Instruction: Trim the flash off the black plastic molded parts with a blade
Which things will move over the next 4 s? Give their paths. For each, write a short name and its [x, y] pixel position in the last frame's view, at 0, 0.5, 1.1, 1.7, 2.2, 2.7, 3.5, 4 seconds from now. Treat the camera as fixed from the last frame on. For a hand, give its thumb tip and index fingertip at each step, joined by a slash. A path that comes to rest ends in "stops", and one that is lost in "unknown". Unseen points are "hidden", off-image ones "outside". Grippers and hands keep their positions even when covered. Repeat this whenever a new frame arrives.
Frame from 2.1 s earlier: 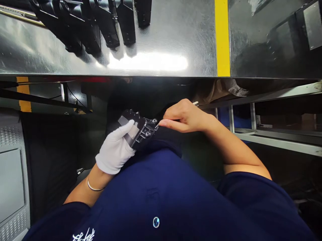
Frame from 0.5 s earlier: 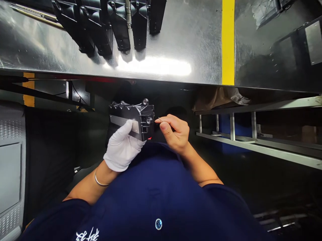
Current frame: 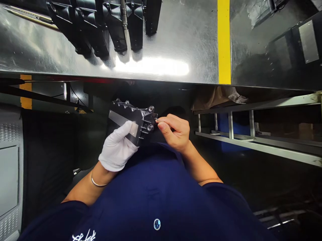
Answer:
black plastic molded part: [132, 122] [129, 122] [133, 123] [129, 123] [139, 126] [132, 131] [131, 127] [128, 122]
metal utility knife: [158, 120] [158, 119] [159, 118] [157, 120] [170, 124] [155, 122] [161, 119] [155, 118]
left hand: [129, 125]/[130, 112] [134, 123]/[135, 112] [127, 124]/[128, 111] [131, 128]/[127, 122] [132, 126]/[133, 124] [140, 132]/[140, 122] [138, 129]/[140, 120] [124, 116]/[138, 118]
right hand: [158, 124]/[153, 126] [157, 123]/[153, 126] [160, 120]/[154, 124] [159, 120]/[154, 124] [157, 127]/[154, 119] [146, 116]/[142, 121] [151, 110]/[146, 116] [155, 120]/[149, 122]

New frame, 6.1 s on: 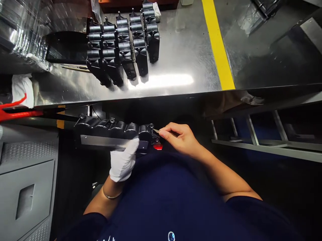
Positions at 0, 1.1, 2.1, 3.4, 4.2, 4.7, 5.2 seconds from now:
black plastic molded part: [116, 135] [141, 138] [142, 134] [138, 124] [137, 130] [124, 133] [115, 133]
metal utility knife: [162, 133] [189, 133] [184, 142] [197, 101] [171, 100] [55, 72] [66, 77]
left hand: [136, 137]/[130, 126] [151, 141]/[154, 135] [145, 133]/[152, 133] [133, 127]/[133, 123] [131, 132]/[135, 128] [119, 138]/[126, 140] [109, 138]/[120, 142]
right hand: [159, 132]/[159, 136] [170, 147]/[178, 145] [172, 159]/[177, 152] [193, 104]/[185, 109] [167, 102]/[166, 105] [73, 82]/[67, 80] [86, 75]/[86, 73]

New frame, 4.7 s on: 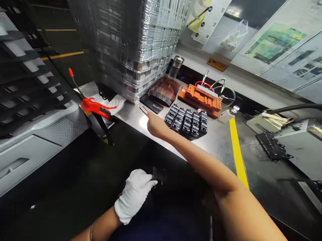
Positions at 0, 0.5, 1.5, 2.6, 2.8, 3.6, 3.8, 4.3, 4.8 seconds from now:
black plastic molded part: [157, 177] [150, 170] [179, 207] [175, 215] [176, 218] [179, 220] [180, 220] [179, 215] [182, 224]
metal utility knife: [148, 110] [149, 112] [193, 187] [186, 204] [194, 210] [187, 212] [187, 212] [190, 213] [200, 234]
left hand: [154, 179]/[153, 184] [146, 173]/[146, 181] [181, 192]/[174, 196] [178, 197]/[173, 204] [181, 199]/[174, 207] [180, 200]/[177, 208] [180, 200]/[178, 208] [180, 195]/[176, 201] [183, 204]/[178, 211]
right hand: [152, 123]/[146, 117] [153, 118]/[152, 116] [199, 196]/[188, 206] [192, 210]/[182, 204] [189, 208]/[184, 204] [192, 213]/[187, 221] [192, 214]/[187, 223] [197, 215]/[192, 223] [205, 233]/outside

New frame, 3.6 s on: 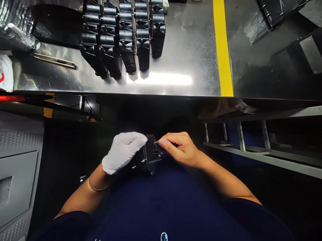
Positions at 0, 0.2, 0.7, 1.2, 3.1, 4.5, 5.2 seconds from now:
black plastic molded part: [148, 154] [149, 154] [148, 151] [151, 155] [137, 146] [143, 144] [145, 145]
metal utility knife: [159, 142] [158, 142] [159, 143] [167, 156] [160, 138] [159, 130] [160, 147]
left hand: [145, 138]/[147, 145] [145, 138]/[147, 145] [144, 134]/[145, 140] [149, 140]/[147, 148] [132, 117]/[136, 131] [140, 121]/[142, 133] [143, 124]/[144, 135]
right hand: [159, 142]/[160, 149] [159, 143]/[160, 151] [162, 142]/[162, 150] [167, 155]/[175, 165] [160, 148]/[154, 142] [161, 130]/[161, 135] [160, 145]/[165, 151]

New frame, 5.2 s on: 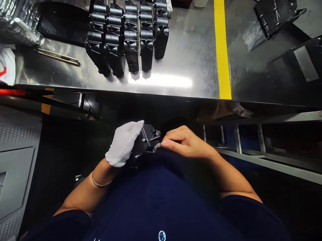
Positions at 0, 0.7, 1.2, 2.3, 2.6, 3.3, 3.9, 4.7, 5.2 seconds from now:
black plastic molded part: [145, 143] [144, 140] [146, 141] [148, 138] [147, 133] [177, 30] [181, 39] [179, 35] [179, 35]
black plastic molded part: [277, 17] [277, 17] [277, 17] [277, 17] [277, 17] [277, 17] [277, 17] outside [265, 54]
metal utility knife: [160, 145] [179, 129] [164, 135] [178, 137] [172, 137] hidden hidden hidden hidden
left hand: [144, 122]/[144, 133] [143, 117]/[145, 132] [144, 116]/[147, 130] [141, 120]/[140, 132] [139, 112]/[142, 124] [129, 55]/[107, 29] [154, 64]/[155, 44] unknown
right hand: [161, 142]/[164, 149] [162, 127]/[165, 131] [163, 135]/[163, 142] [159, 154]/[168, 145] [156, 151]/[162, 141] [171, 13]/[182, 12] [174, 40]/[184, 41] [291, 12]/[307, 4] [244, 76]/[249, 79]

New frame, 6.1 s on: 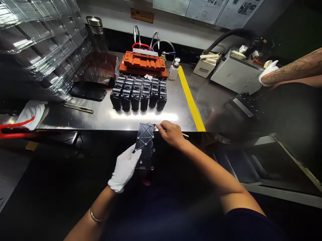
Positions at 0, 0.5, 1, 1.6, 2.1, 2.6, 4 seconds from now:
right hand: [157, 126]/[159, 130] [155, 124]/[159, 128] [157, 135]/[161, 138] [156, 135]/[162, 138] [156, 133]/[160, 137] stops

